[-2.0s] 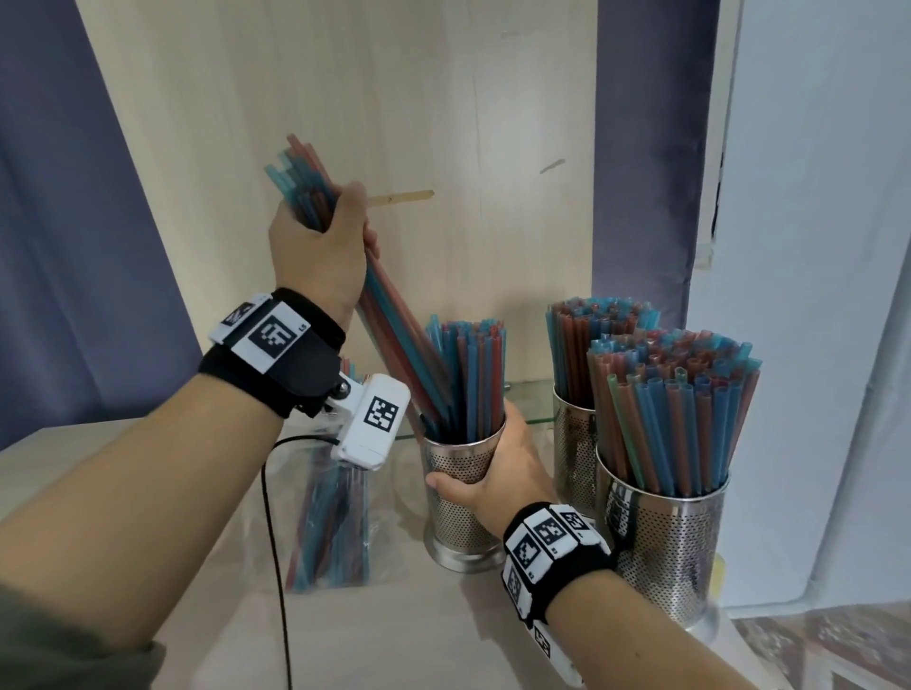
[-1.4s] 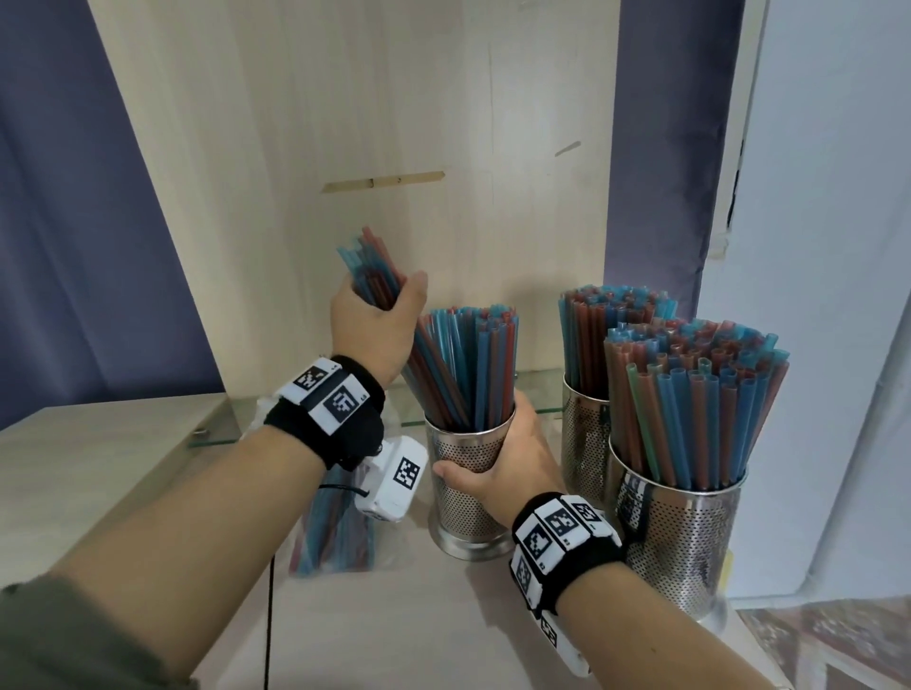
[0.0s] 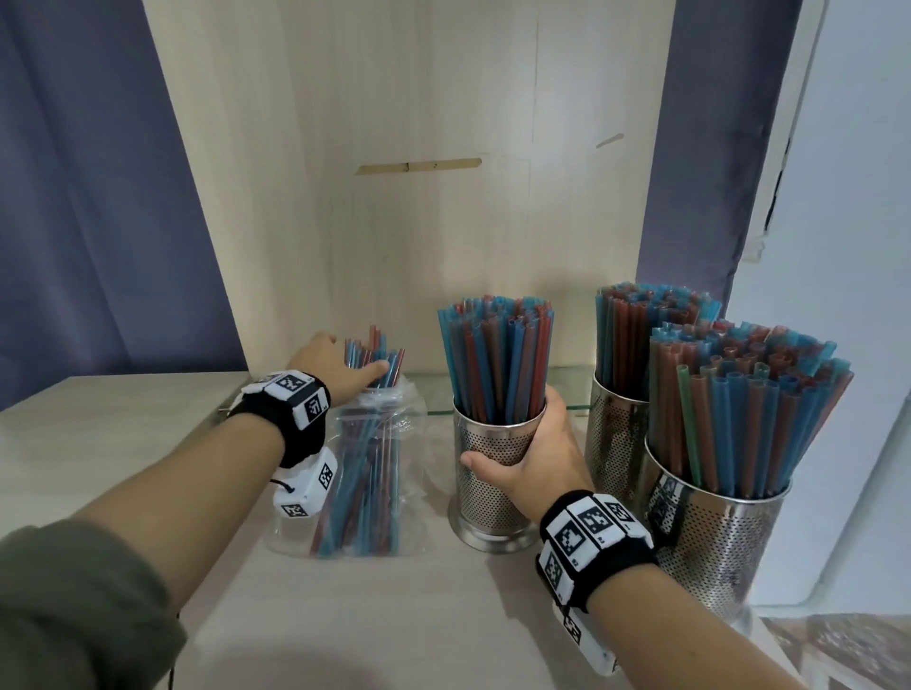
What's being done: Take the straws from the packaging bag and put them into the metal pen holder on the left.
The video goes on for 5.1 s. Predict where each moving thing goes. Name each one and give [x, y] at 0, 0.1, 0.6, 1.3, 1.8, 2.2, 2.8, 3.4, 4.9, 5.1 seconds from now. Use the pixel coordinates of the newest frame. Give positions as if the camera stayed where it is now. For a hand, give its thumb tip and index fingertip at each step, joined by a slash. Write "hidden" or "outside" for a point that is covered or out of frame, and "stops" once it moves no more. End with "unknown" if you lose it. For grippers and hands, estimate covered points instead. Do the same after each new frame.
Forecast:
bunch of red and blue straws: [346, 462] [346, 462] [349, 454] [339, 392] [280, 278] [300, 240] [419, 279] [455, 337] [479, 382] hidden
left hand: [386, 360]/[335, 346] [393, 376]/[350, 378] [372, 378]/[360, 380] [346, 326]/[343, 327] [251, 196]/[231, 194] [275, 121]/[258, 134] [420, 180]/[400, 193] [472, 263]/[453, 270] [488, 359]/[475, 292] [448, 332]/[415, 265]

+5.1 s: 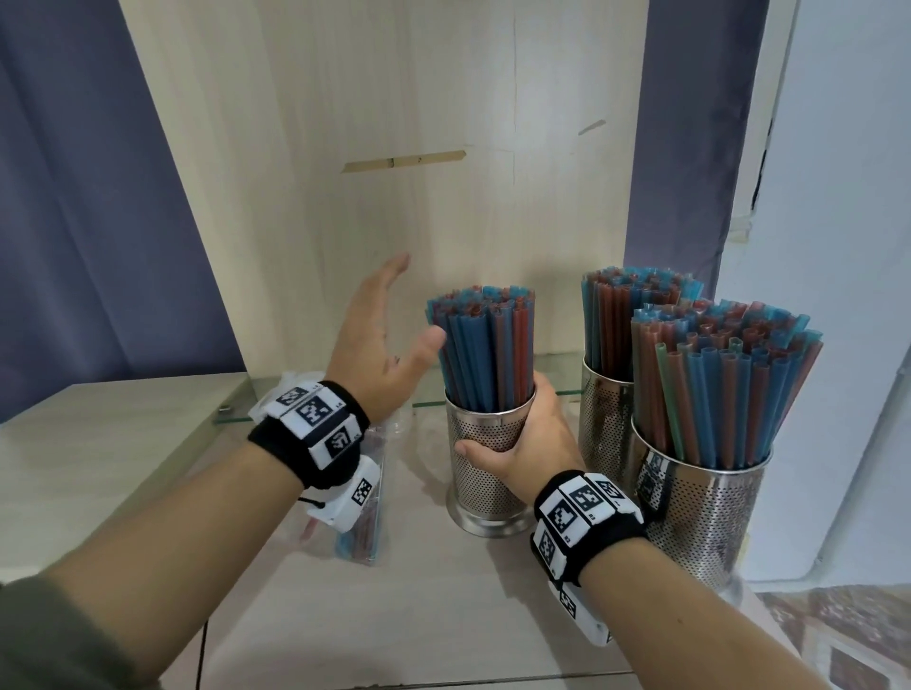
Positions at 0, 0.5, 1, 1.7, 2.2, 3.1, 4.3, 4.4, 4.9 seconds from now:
bunch of red and blue straws: [369, 477] [369, 477] [365, 440] [340, 383] [249, 247] [299, 186] [438, 287] [446, 302] [412, 289]
clear plastic packaging bag: [339, 481] [339, 481] [339, 481] [360, 422] [354, 445] stops
left hand: [435, 321]/[401, 258] [390, 359]/[349, 373] [401, 373]/[374, 397] [355, 320]/[355, 327] [242, 165]/[258, 178] [313, 71]/[293, 98] [403, 175]/[397, 217] [412, 193]/[405, 230] [356, 168]/[343, 185]

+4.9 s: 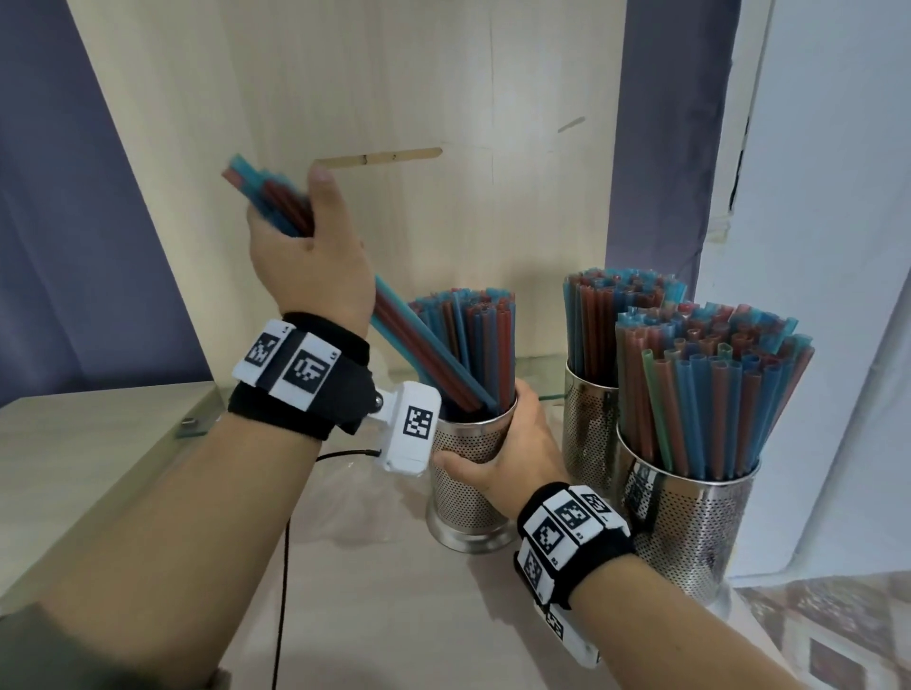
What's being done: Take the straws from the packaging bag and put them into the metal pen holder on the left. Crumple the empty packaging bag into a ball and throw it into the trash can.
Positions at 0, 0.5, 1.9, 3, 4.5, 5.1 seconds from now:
bunch of red and blue straws: [374, 299] [440, 329] hidden hidden hidden hidden
clear plastic packaging bag: [335, 469] [335, 469] [335, 469] [335, 469] [248, 609] [341, 667]
perforated metal pen holder: [473, 477] [469, 479] [425, 508] [342, 515] hidden [302, 538]
left hand: [319, 163]/[306, 181] [466, 245]/[443, 262] [443, 471]/[372, 377] [376, 480]/[312, 410] outside/[249, 599] outside/[317, 547]
right hand: [440, 458]/[497, 375] [439, 460]/[497, 377] [398, 496]/[443, 398] [427, 561]/[440, 431] outside/[265, 520] [352, 546]/[355, 528]

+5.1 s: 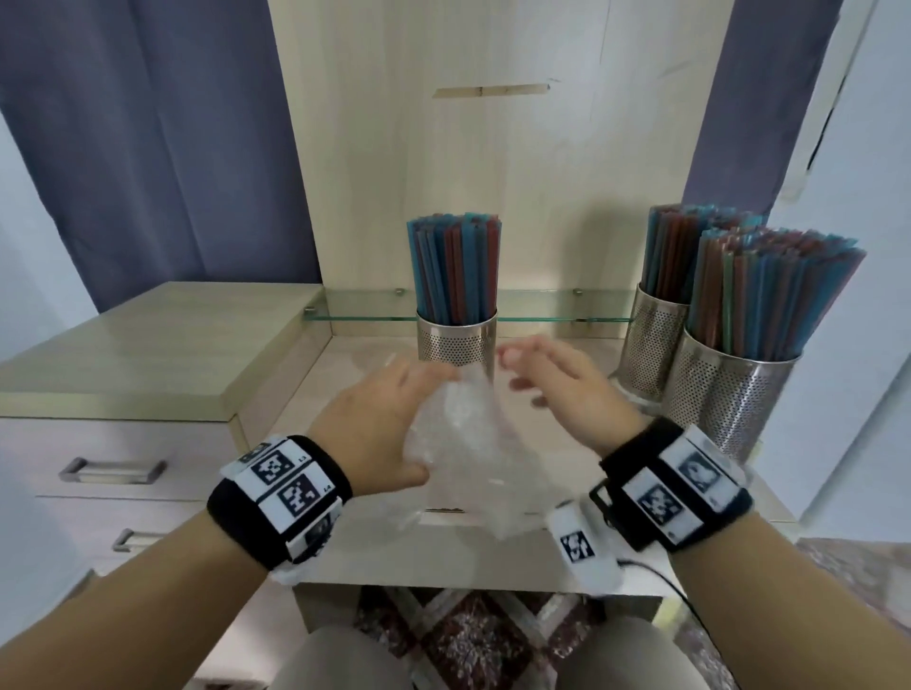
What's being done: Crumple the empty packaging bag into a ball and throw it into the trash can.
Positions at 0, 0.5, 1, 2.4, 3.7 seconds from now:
clear plastic packaging bag: [473, 448] [461, 471] [452, 477] [451, 477] outside
perforated metal pen holder: [457, 356] [459, 362] [494, 351] stops
perforated metal pen holder: [722, 405] [722, 405] [722, 405] [574, 351] [610, 357]
left hand: [435, 467]/[458, 371] [414, 477]/[436, 385] [420, 482]/[441, 399] [442, 478]/[464, 388] [794, 607]/[798, 532]
right hand: [495, 362]/[491, 357] [436, 354]/[487, 297] [478, 335]/[526, 282] [559, 314]/[610, 287] outside

